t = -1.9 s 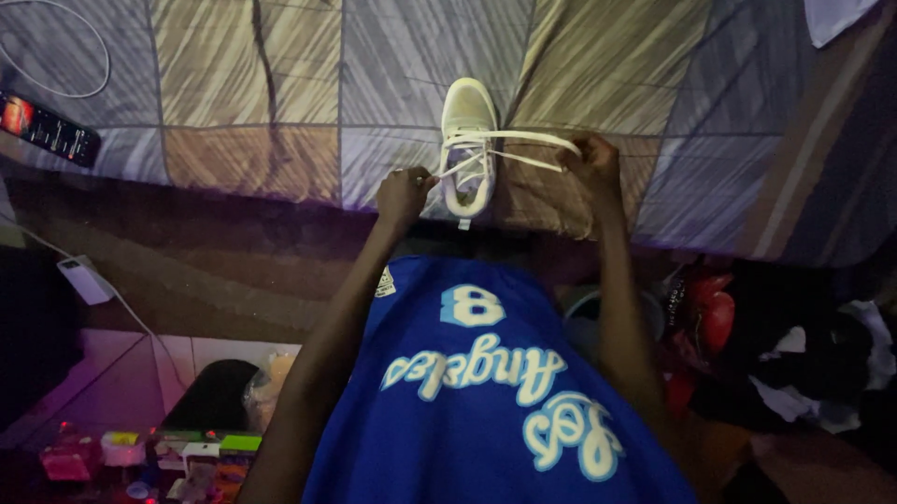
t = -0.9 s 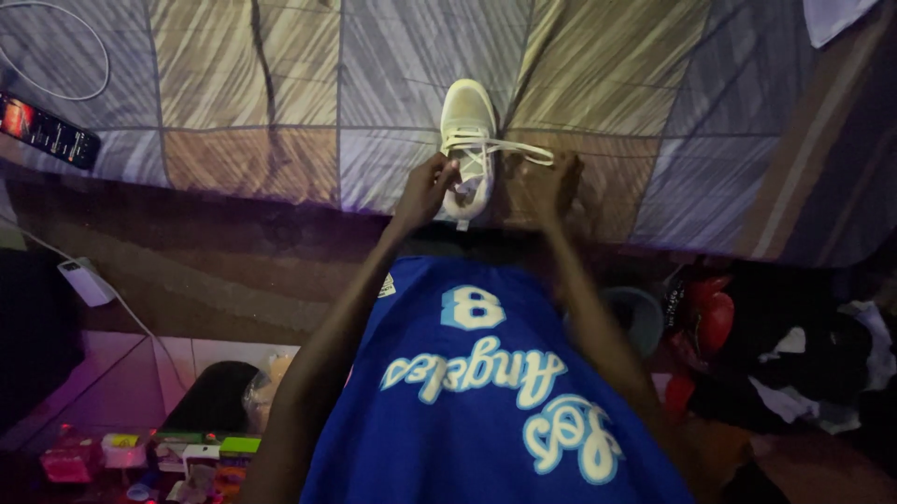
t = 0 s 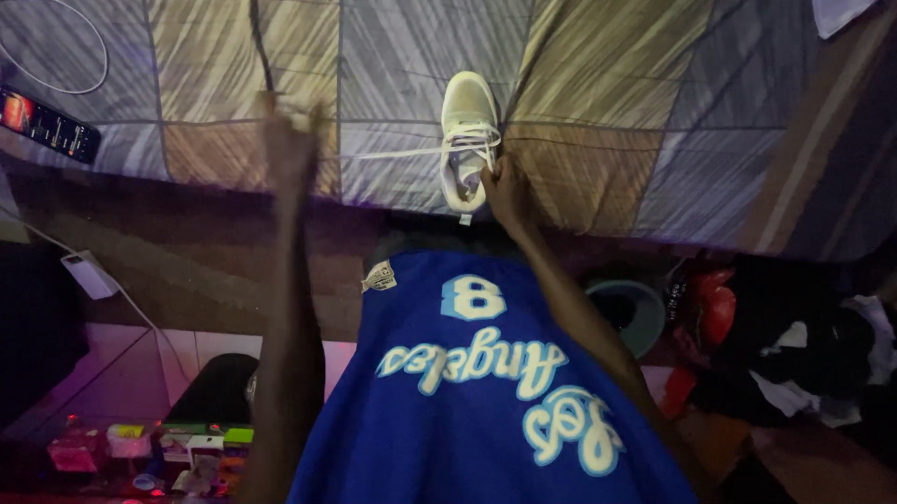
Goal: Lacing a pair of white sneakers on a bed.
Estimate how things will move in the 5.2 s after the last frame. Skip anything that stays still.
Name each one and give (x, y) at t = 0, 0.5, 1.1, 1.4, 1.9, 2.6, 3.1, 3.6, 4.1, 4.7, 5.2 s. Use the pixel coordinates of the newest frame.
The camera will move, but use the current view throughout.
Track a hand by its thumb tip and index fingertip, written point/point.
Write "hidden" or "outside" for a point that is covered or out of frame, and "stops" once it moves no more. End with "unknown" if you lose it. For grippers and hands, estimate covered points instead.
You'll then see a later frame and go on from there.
white sneaker: (468, 141) (467, 141) (466, 146) (461, 144) (460, 142) (476, 145) (491, 195) (491, 195) (491, 195) (471, 158) (475, 149)
white shoelace: (451, 146) (456, 139) (456, 147) (448, 142) (450, 143) (479, 147) (542, 188) (570, 182) (548, 176) (525, 169) (519, 158)
left hand: (320, 106)/(285, 96) (469, 168)/(471, 135) (417, 175)/(432, 163) (419, 154)/(418, 143) (433, 166)/(427, 167) (465, 181)/(474, 159) (534, 184)/(527, 168) (465, 189)/(460, 175) (492, 196)/(483, 202) (460, 168)/(445, 164) (451, 167)/(450, 161)
right hand: (484, 169)/(497, 171) (479, 166)/(492, 166) (482, 166)/(495, 172) (476, 164)/(494, 175) (476, 173)/(491, 178) (492, 165)/(511, 155) (601, 187)/(595, 187) (738, 146)/(715, 172) (634, 153)/(639, 147) (476, 171)/(478, 172) (469, 161)/(470, 164)

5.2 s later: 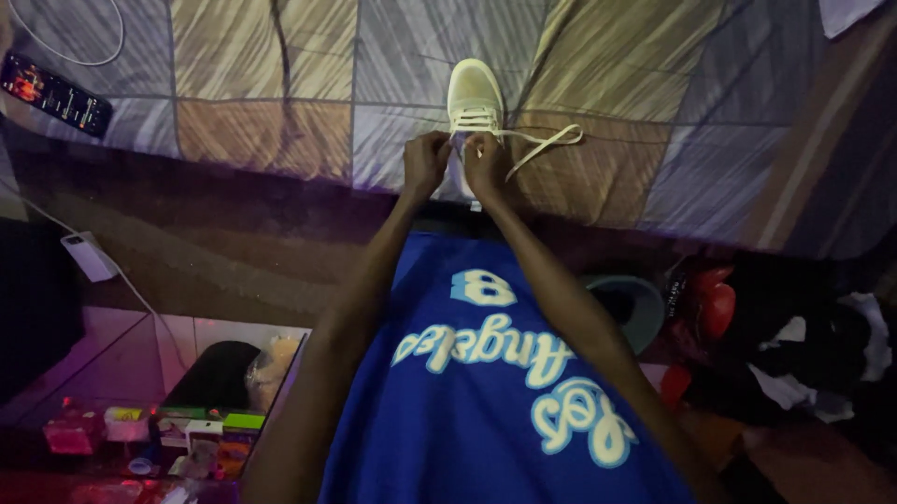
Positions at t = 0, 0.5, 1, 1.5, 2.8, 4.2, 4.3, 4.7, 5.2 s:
white shoelace: (519, 136) (519, 135) (512, 138) (507, 140) (463, 130) (420, 101) stops
left hand: (451, 142)/(449, 137) (454, 143)/(449, 137) (422, 117)/(422, 129) (420, 115)/(414, 118) (365, 89)/(357, 109) (491, 134)/(487, 127) (488, 122)/(492, 120) (501, 131)/(501, 126) (508, 128)/(497, 127)
right hand: (469, 139)/(470, 143) (461, 138)/(466, 140) (457, 165)/(457, 156) (457, 197)/(466, 187) (456, 203)/(466, 185) (492, 133)/(504, 102) (503, 130)/(507, 104) (513, 137)/(515, 132) (522, 134)/(523, 124)

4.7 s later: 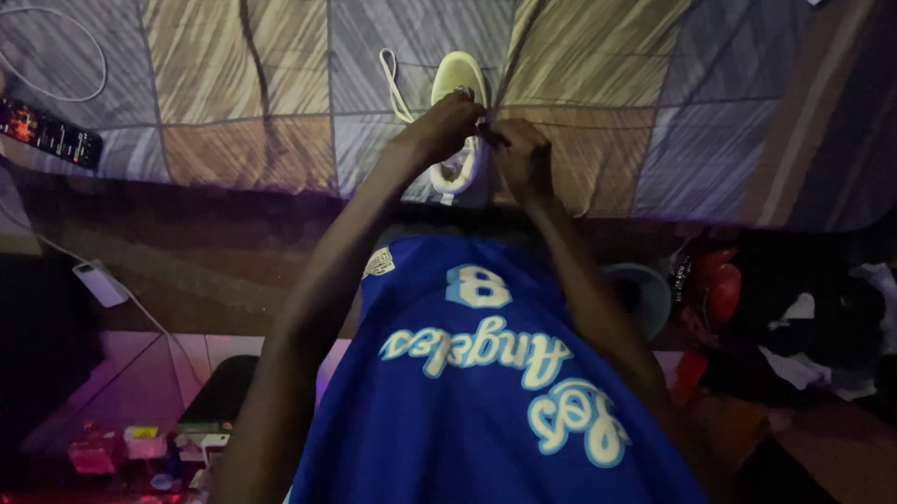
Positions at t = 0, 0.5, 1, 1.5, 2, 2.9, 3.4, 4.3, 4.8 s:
white shoelace: (399, 104) (396, 107) (395, 112) (430, 125) (431, 126) (431, 131) (446, 118) (371, 165) (421, 197)
left hand: (480, 130)/(480, 124) (486, 126)/(475, 126) (476, 114)/(475, 107) (461, 148)/(463, 148) (463, 143)/(466, 141) (459, 152)/(456, 147) (436, 136)/(431, 129) (223, 157)/(236, 152) (315, 199)/(319, 199)
right hand: (489, 134)/(491, 128) (498, 130)/(497, 120) (488, 141)/(491, 133) (491, 142)/(487, 135) (482, 140)/(491, 135) (468, 167)/(485, 162) (475, 161)/(484, 164) (472, 158)/(482, 160) (475, 133)/(472, 127)

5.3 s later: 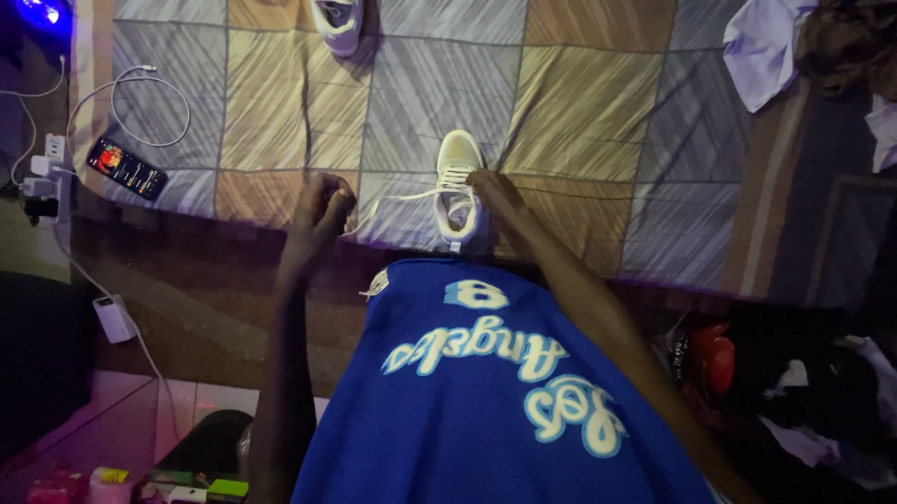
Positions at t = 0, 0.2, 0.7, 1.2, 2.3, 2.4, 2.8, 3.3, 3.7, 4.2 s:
white sneaker: (458, 185) (458, 183) (461, 176) (462, 172) (458, 178) (456, 179) (458, 178) (452, 170) (445, 152) (449, 165)
white shoelace: (422, 195) (425, 193) (424, 178) (384, 197) (436, 203) (442, 206) (445, 208) (446, 203) (441, 184) (444, 192)
left hand: (345, 191)/(347, 194) (348, 191)/(352, 195) (342, 188)/(345, 190) (207, 179)/(207, 188) (400, 215)/(394, 206) (418, 216)/(412, 205) (442, 214)/(433, 212) (444, 216)/(433, 215) (453, 219)/(453, 201) (459, 212)/(453, 206)
right hand: (477, 186)/(471, 184) (475, 187)/(472, 187) (478, 183)/(486, 178) (473, 188)/(476, 192) (472, 203)/(472, 199) (469, 207)/(468, 201) (476, 206)/(478, 195) (473, 200)/(473, 194) (462, 185)/(459, 180) (470, 198)/(475, 195)

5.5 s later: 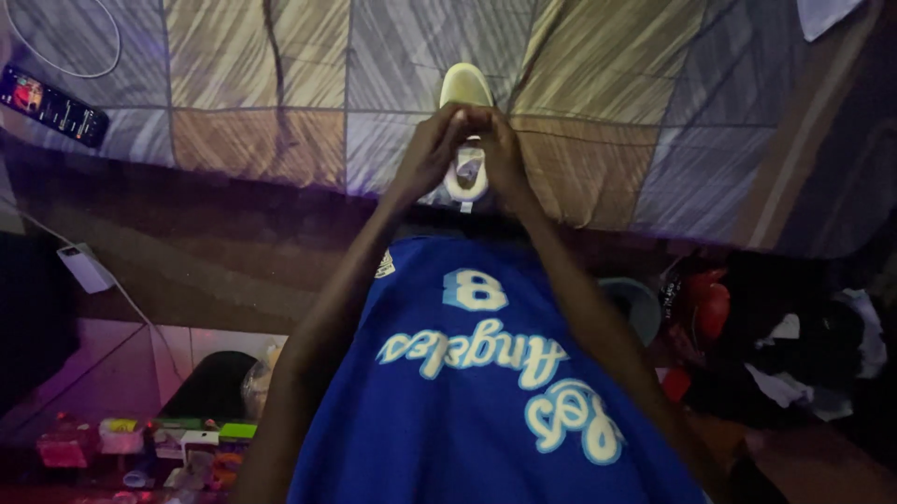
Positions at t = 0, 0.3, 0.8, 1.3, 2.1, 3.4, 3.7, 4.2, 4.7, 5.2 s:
white shoelace: (467, 140) (444, 134) (544, 131) (504, 134) (499, 133) (451, 137) (458, 135) (453, 130) (452, 127) (444, 124)
left hand: (467, 117)/(475, 115) (537, 96)/(562, 100) (447, 135)/(433, 132) (440, 148)/(436, 144) (440, 147)/(436, 142) (318, 97)/(321, 100) (438, 144)/(425, 148) (335, 125)/(329, 137) (428, 160)/(433, 131) (433, 152)/(434, 144)
right hand: (481, 120)/(480, 113) (566, 115)/(546, 120) (718, 72)/(710, 70) (459, 155)/(460, 149) (456, 143)/(463, 141) (453, 199)/(458, 177) (454, 183)/(462, 174) (468, 169)/(469, 170) (455, 161)/(452, 144) (452, 153)/(451, 146)

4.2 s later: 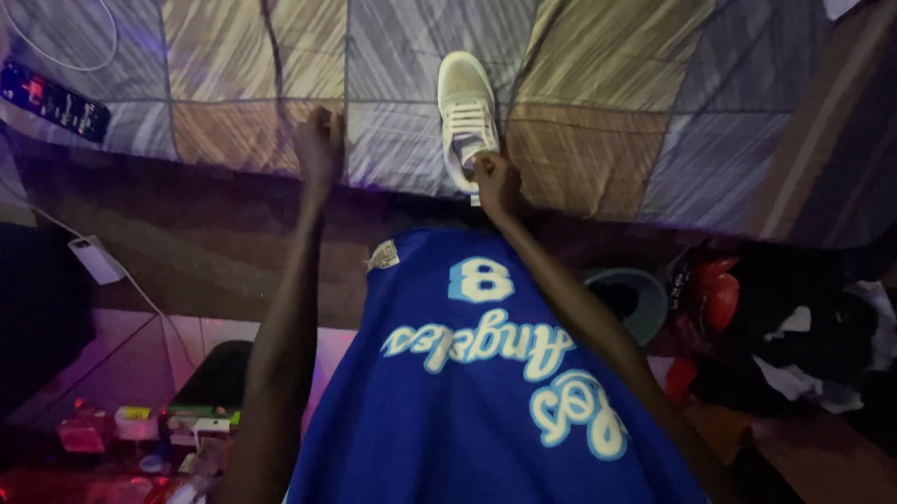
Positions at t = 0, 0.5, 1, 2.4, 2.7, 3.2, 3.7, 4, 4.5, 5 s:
white sneaker: (468, 120) (463, 120) (466, 119) (476, 129) (488, 148) (488, 148) (488, 148) (488, 148) (492, 126) (487, 122)
white shoelace: (460, 119) (459, 115) (451, 113) (461, 137) (493, 150) (539, 175) (534, 175) (518, 174) (517, 85) (500, 97)
left hand: (339, 114)/(334, 126) (434, 150)/(439, 120) (439, 142)/(440, 134) (390, 134)/(397, 116) (478, 142)/(501, 104) (537, 168)/(531, 153) (518, 176)/(503, 165) (525, 148)/(544, 139) (497, 137)/(503, 128) (505, 139)/(507, 137)
right hand: (475, 159)/(476, 161) (461, 151)/(458, 134) (458, 143)/(457, 135) (510, 158)/(516, 156) (502, 167)/(511, 135) (574, 186)/(584, 182) (593, 175)/(594, 167) (568, 164)/(575, 159) (537, 136)/(543, 136) (516, 128)/(524, 131)

